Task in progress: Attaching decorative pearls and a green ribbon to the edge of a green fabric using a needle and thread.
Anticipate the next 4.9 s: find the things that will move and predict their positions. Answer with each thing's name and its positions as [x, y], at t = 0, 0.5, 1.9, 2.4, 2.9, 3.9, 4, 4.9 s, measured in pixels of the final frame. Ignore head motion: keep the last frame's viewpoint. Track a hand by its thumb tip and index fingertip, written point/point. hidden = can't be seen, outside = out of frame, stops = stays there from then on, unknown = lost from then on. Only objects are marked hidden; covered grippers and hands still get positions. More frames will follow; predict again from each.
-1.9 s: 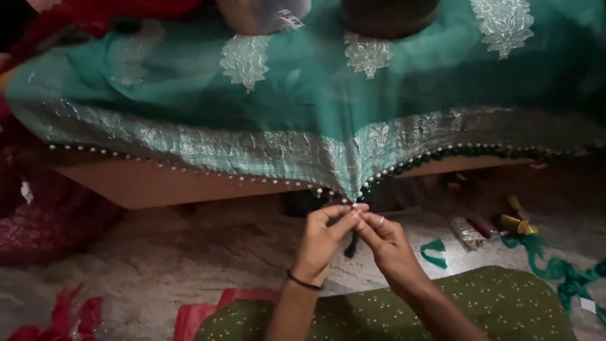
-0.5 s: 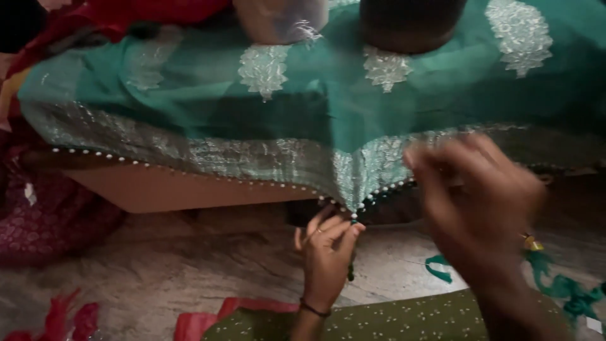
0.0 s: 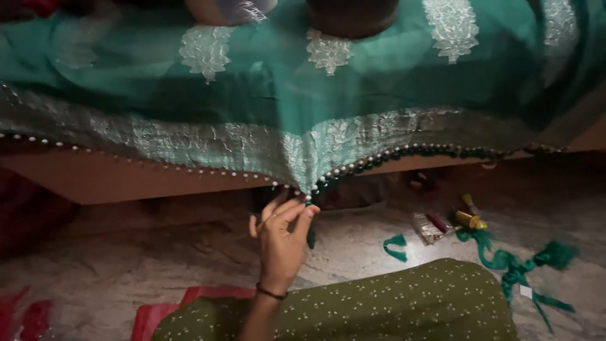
green silk thread bundle: [312, 235] [317, 244] [303, 248] [303, 245] [304, 243] [318, 236] [321, 237] [332, 237]
green fabric with pearl border: [298, 95] [309, 100] [291, 115] [289, 113] [293, 114] [300, 113] [301, 112] [313, 118]
left hand: [312, 211]/[314, 211] [313, 211]/[315, 210] [310, 213]/[316, 213] [306, 218]/[300, 213] [306, 217]/[310, 215] [310, 216]/[315, 215] [310, 215]/[315, 215] [319, 216]/[322, 217]

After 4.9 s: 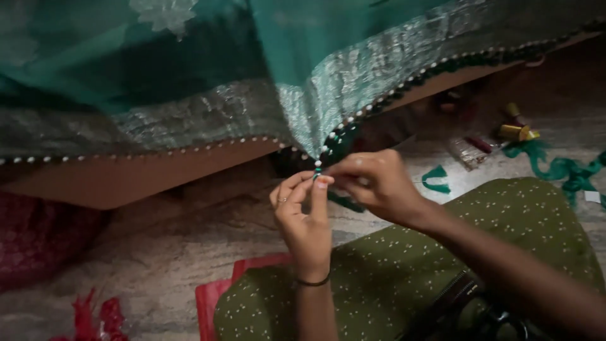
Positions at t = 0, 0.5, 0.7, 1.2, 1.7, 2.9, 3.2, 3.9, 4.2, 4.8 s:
green silk thread bundle: [343, 200] [327, 166] [335, 196] [340, 201] [325, 172] [329, 198] [329, 198] [327, 197] [333, 204] [322, 201]
thin silver thread: hidden [318, 163] [320, 163] [333, 142] [332, 156] [317, 169] [313, 171] [305, 178] [308, 178] [312, 178]
green fabric with pearl border: [289, 66] [289, 70] [287, 67] [288, 67] [279, 67] [272, 63] [273, 63] [275, 65] [273, 65] [268, 66]
left hand: [323, 181]/[327, 180] [328, 174]/[330, 173] [329, 170]/[333, 178] [335, 173]/[333, 175] [335, 184]/[325, 170] [310, 181]/[309, 176] [305, 179]/[305, 161] [292, 185]/[290, 183] [307, 188]/[308, 177] [302, 180]/[301, 175]
right hand: [334, 185]/[328, 175] [357, 168]/[343, 160] [350, 168]/[347, 163] [338, 155]/[335, 155] [334, 157]/[329, 158] [342, 183]/[339, 177] [342, 183]/[337, 177] [342, 178]/[339, 173] [340, 179]/[337, 173] [340, 179]/[335, 177]

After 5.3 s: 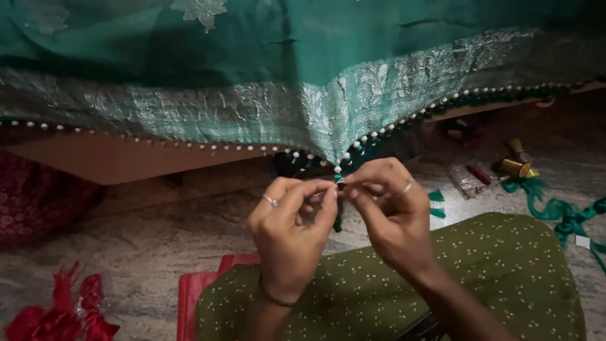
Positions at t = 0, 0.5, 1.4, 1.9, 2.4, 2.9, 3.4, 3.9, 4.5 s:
green silk thread bundle: [339, 210] [343, 203] [355, 197] [345, 196] [354, 192] [350, 179] [354, 188] [360, 190] [353, 170]
thin silver thread: [336, 185] [335, 179] [321, 186] [312, 190] [306, 184] [319, 206] [307, 184] hidden hidden
green fabric with pearl border: [312, 66] [312, 63] [309, 72] [312, 69] [311, 65] [308, 62] [312, 59] [313, 59] [320, 55]
left hand: [334, 191]/[330, 184] [329, 181]/[328, 182] [338, 179]/[336, 173] [324, 172]/[320, 167] [321, 170]/[321, 164] [328, 178]/[321, 175] [325, 167]/[326, 169] [310, 157]/[332, 176] [309, 152]/[321, 147]
right hand: [353, 188]/[352, 178] [344, 191]/[344, 178] [361, 173]/[349, 155] [349, 168]/[340, 152] [340, 164]/[341, 151] [341, 178]/[334, 164] [351, 167]/[347, 166] [358, 145]/[354, 144] [354, 165]/[354, 164]

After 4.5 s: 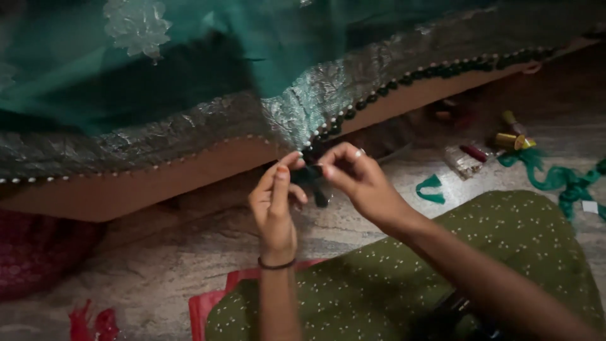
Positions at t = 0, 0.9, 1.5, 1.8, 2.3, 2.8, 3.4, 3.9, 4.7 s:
green silk thread bundle: [312, 184] [323, 198] [323, 198] [323, 198] [323, 198] [331, 185] [326, 199] [320, 240] [323, 236]
large black-handled scissors: [454, 314] [438, 310] [386, 239] [385, 233] [400, 226] [431, 171] [435, 179] [423, 188] [406, 192]
thin silver thread: hidden [281, 164] [276, 170] [277, 171] [333, 217] stops
left hand: [280, 167]/[293, 160] [279, 176]/[283, 175] [275, 182]/[279, 185] [279, 182]/[283, 185] [294, 166]/[285, 157] [310, 158]/[314, 146] [312, 177]/[322, 171] [310, 197]/[321, 192] [310, 198]/[317, 214]
right hand: [328, 173]/[328, 172] [461, 317]/[467, 320] [419, 269]/[423, 272] [411, 266]/[419, 268] [424, 250]/[426, 252] [449, 210]/[471, 212] [460, 224]/[469, 198] [454, 237]/[472, 207] [437, 235]/[449, 208]

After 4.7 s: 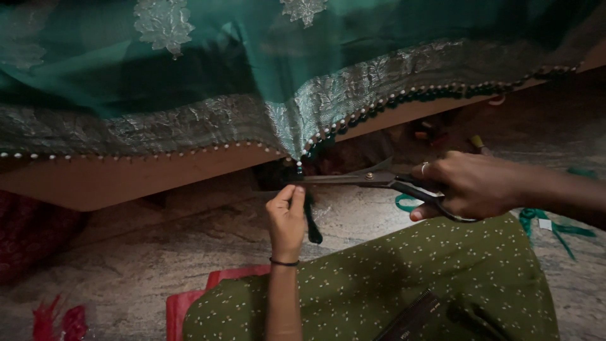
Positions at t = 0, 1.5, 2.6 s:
green silk thread bundle: [311, 216] [323, 219] [421, 250]
green fabric with pearl border: [284, 71] [251, 65] [245, 65]
left hand: [300, 186]/[304, 201] [272, 178]/[283, 177] [276, 155]/[281, 148]
right hand: [411, 220]/[423, 200] [363, 247]/[364, 257] [387, 213]/[390, 205]

